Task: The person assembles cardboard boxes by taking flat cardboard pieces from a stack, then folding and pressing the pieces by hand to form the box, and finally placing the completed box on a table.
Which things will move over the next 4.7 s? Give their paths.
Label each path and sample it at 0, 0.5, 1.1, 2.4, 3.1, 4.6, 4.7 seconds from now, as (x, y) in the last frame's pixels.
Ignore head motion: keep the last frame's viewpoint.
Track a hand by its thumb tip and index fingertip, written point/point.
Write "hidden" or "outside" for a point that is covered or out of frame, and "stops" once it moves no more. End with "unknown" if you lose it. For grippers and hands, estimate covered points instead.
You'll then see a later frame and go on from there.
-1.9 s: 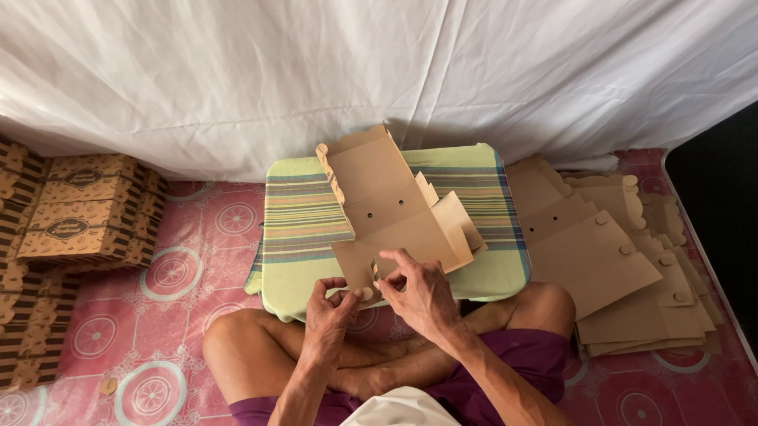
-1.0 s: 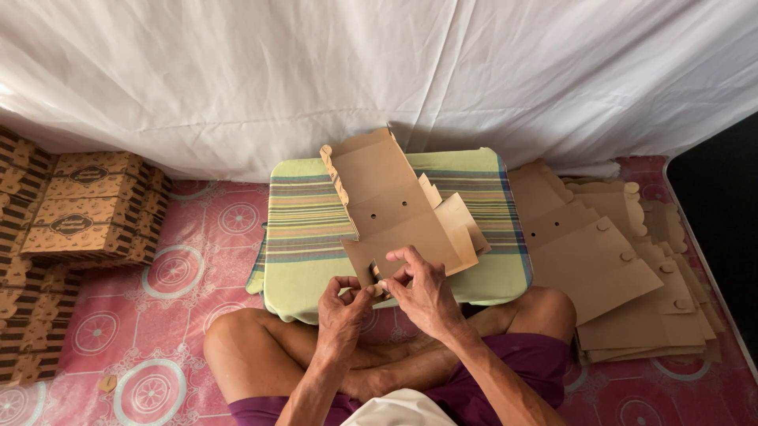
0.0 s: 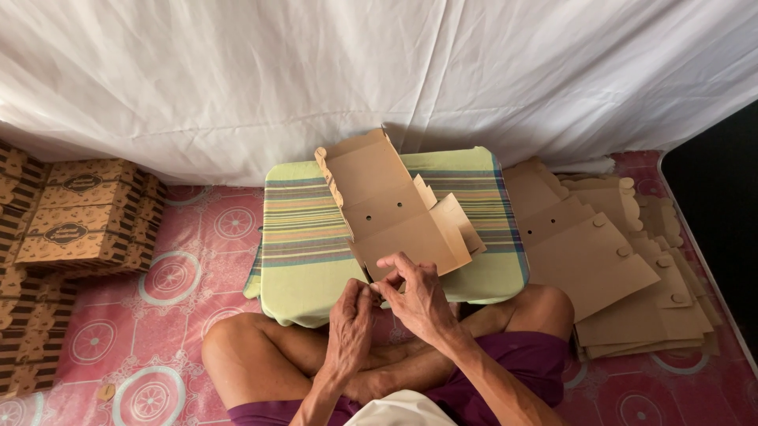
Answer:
left hand: (367, 290)/(372, 299) (367, 307)/(377, 294) (341, 247)/(347, 251) (337, 191)/(333, 205) (343, 217)/(339, 231) (365, 243)/(357, 250) (367, 244)/(360, 253)
right hand: (377, 288)/(381, 267) (373, 292)/(380, 269) (388, 286)/(386, 283) (383, 285)/(389, 288) (385, 287)/(394, 290) (377, 243)/(373, 251) (377, 242)/(374, 249)

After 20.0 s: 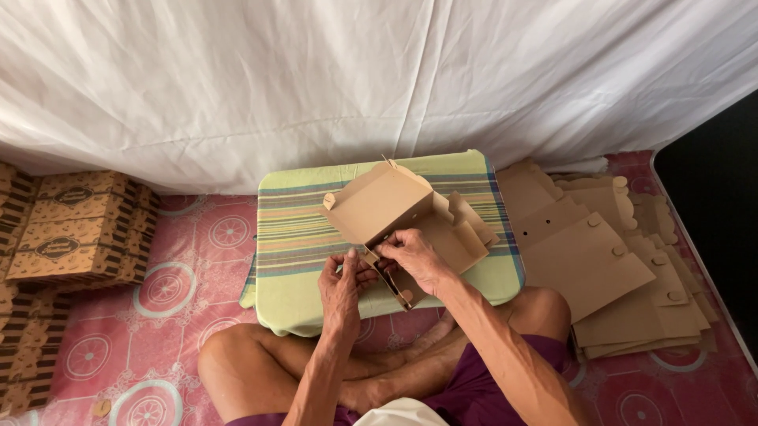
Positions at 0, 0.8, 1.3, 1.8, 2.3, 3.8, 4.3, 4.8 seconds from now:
brown cardboard box with hinged lid: (407, 224) (407, 226) (408, 224) (401, 225) (354, 227) stops
left hand: (351, 251)/(357, 260) (360, 254)/(368, 269) (382, 252)/(370, 281) (370, 248)/(359, 275) (306, 237)/(298, 255) (398, 264)/(391, 276) (392, 267)/(386, 272) (396, 270)/(392, 274)
right hand: (376, 247)/(379, 252) (387, 245)/(390, 244) (399, 291)/(398, 292) (381, 290)/(382, 289) (397, 296)/(399, 277) (405, 273)/(409, 266) (405, 271)/(408, 275) (412, 267)/(413, 275)

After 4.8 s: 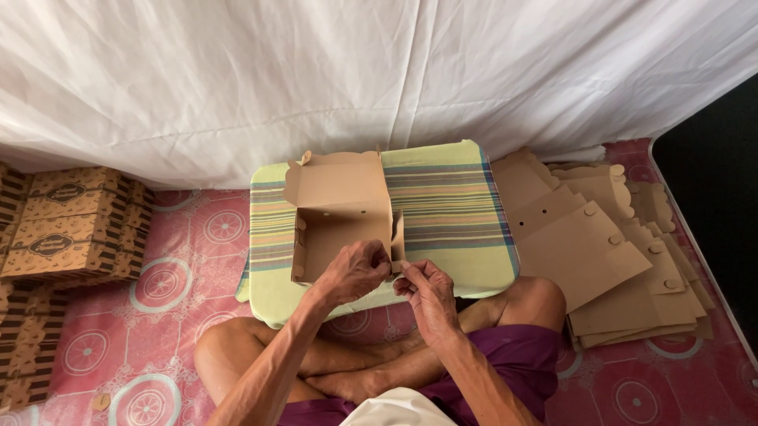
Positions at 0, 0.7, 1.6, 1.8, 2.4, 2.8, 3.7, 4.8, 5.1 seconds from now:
left hand: (386, 267)/(384, 271) (392, 269)/(381, 268) (401, 206)/(381, 220) (386, 213)/(381, 223) (380, 224)/(375, 231) (379, 225)/(376, 230) (380, 232)/(379, 235) (372, 229)/(362, 237) (304, 219)/(303, 231)
right hand: (404, 264)/(405, 272) (406, 277)/(398, 274) (392, 227)/(400, 214) (391, 225)/(398, 214) (403, 230)/(406, 213) (390, 224)/(400, 215) (386, 225)/(390, 216) (388, 222)/(393, 230) (370, 227)/(391, 243)

